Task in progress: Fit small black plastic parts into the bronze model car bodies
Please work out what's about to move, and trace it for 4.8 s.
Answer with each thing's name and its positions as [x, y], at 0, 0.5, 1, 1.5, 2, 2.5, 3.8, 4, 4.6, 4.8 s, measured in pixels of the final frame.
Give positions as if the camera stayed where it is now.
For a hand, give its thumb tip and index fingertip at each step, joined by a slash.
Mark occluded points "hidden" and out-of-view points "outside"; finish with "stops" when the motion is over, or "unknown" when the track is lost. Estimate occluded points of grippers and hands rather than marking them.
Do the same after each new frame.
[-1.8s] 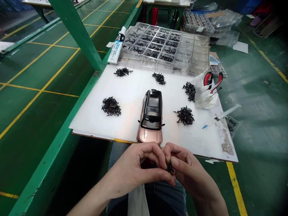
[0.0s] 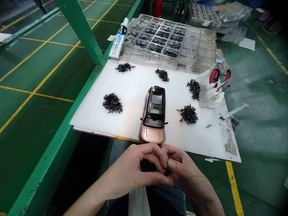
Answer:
bronze model car body: [154, 115] [154, 115] [154, 115] [154, 115] [154, 115] [154, 115] [160, 126] [160, 124] [169, 124] [168, 123]
small black plastic part: [167, 172] [168, 171] [166, 170] [164, 161] [154, 153] [128, 120] stops
left hand: [171, 183]/[164, 171] [171, 181]/[164, 170] [169, 178]/[166, 165] [166, 166]/[160, 160] [153, 155]/[153, 153] [121, 123]/[124, 118] [156, 131]/[157, 130] [155, 133]/[157, 134] [171, 143]/[184, 155] [173, 144]/[184, 155]
right hand: [166, 161]/[162, 165] [167, 161]/[164, 165] [166, 158]/[163, 163] [167, 156]/[165, 159] [155, 148]/[155, 152] [179, 140]/[177, 139] [179, 117]/[179, 111] [198, 138]/[213, 141] [198, 166]/[205, 169] [198, 167]/[204, 168]

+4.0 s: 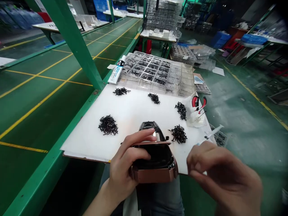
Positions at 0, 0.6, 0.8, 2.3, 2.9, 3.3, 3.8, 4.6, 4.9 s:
bronze model car body: [154, 153] [162, 150] [161, 150] [163, 154] [164, 152] [165, 150] [164, 150] [166, 148] [166, 149]
left hand: [150, 162]/[151, 162] [165, 168]/[175, 181] [166, 170]/[175, 181] [171, 165]/[178, 183] [176, 180]/[189, 185] [178, 191]/[187, 203] [181, 195]/[193, 198] [193, 197]/[201, 194] [188, 192]/[197, 191]
right hand: [185, 164]/[194, 168] [190, 191]/[194, 194] [189, 192]/[194, 193] [199, 196]/[190, 203] [201, 185]/[200, 186] [199, 202]/[201, 197] [198, 207]/[190, 198] [205, 196]/[203, 205] [207, 198]/[200, 202]

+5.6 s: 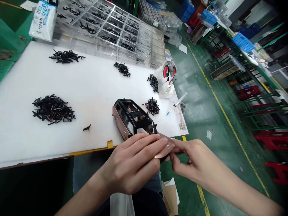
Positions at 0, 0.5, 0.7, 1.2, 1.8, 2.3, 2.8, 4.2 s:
bronze model car body: [137, 123] [138, 122] [138, 122] [138, 123] [138, 122] [137, 124] [136, 123] [96, 148]
left hand: [156, 159]/[165, 153] [163, 156]/[170, 153] [164, 156]/[170, 153] [165, 158]/[169, 156] [161, 161]/[169, 154] [162, 164]/[167, 159] [159, 161]/[166, 157] [79, 169]/[84, 158]
right hand: [176, 157]/[171, 161] [174, 151]/[171, 158] [174, 148]/[171, 156] [172, 151]/[170, 158] [168, 155]/[159, 154] [164, 160]/[147, 153] [157, 152]/[155, 156] [116, 162]/[90, 127]

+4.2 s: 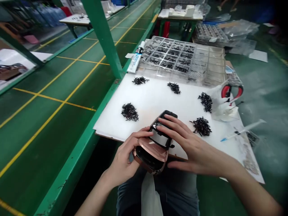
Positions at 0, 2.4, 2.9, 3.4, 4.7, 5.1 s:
bronze model car body: [157, 143] [192, 181] [198, 182] [198, 155] [158, 142] [163, 137]
left hand: [147, 152]/[152, 146] [168, 174]/[172, 176] [165, 177]/[166, 182] [163, 167]/[164, 153] [119, 160]/[117, 156] [170, 176]/[161, 162]

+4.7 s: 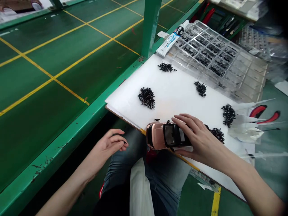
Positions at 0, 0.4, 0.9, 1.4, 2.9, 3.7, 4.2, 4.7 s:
bronze model car body: [170, 137] [177, 134] stops
small black plastic part: hidden [185, 173] [200, 181] [207, 185] [200, 183] [199, 182] [194, 186] [197, 186]
left hand: [128, 141]/[124, 136] [188, 176]/[180, 159] [216, 195]/[198, 175] [217, 196]/[199, 182] [218, 197]/[193, 186] [208, 191]/[194, 179] [208, 203]/[189, 185] [211, 198]/[189, 186]
right hand: [174, 147]/[172, 122] [186, 177]/[184, 179] [201, 179]/[211, 177] [207, 183]/[210, 181] [202, 175]/[195, 176] [203, 174]/[197, 177] [195, 177]/[188, 179] [198, 176]/[189, 178]

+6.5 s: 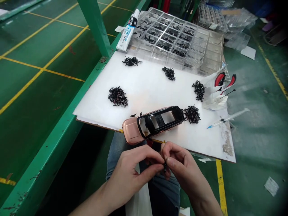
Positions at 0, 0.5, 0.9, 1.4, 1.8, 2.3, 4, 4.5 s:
left hand: [163, 164]/[164, 167] [163, 163]/[164, 169] [164, 164]/[163, 169] [162, 162]/[166, 168] [162, 163]/[169, 166] [163, 170]/[170, 158] unknown
right hand: [165, 159]/[164, 160] [165, 162]/[163, 163] [165, 163]/[164, 163] [166, 159]/[164, 161] [166, 159]/[164, 160] [166, 157]/[165, 158] [194, 100]/[192, 106] [171, 64]/[174, 69]

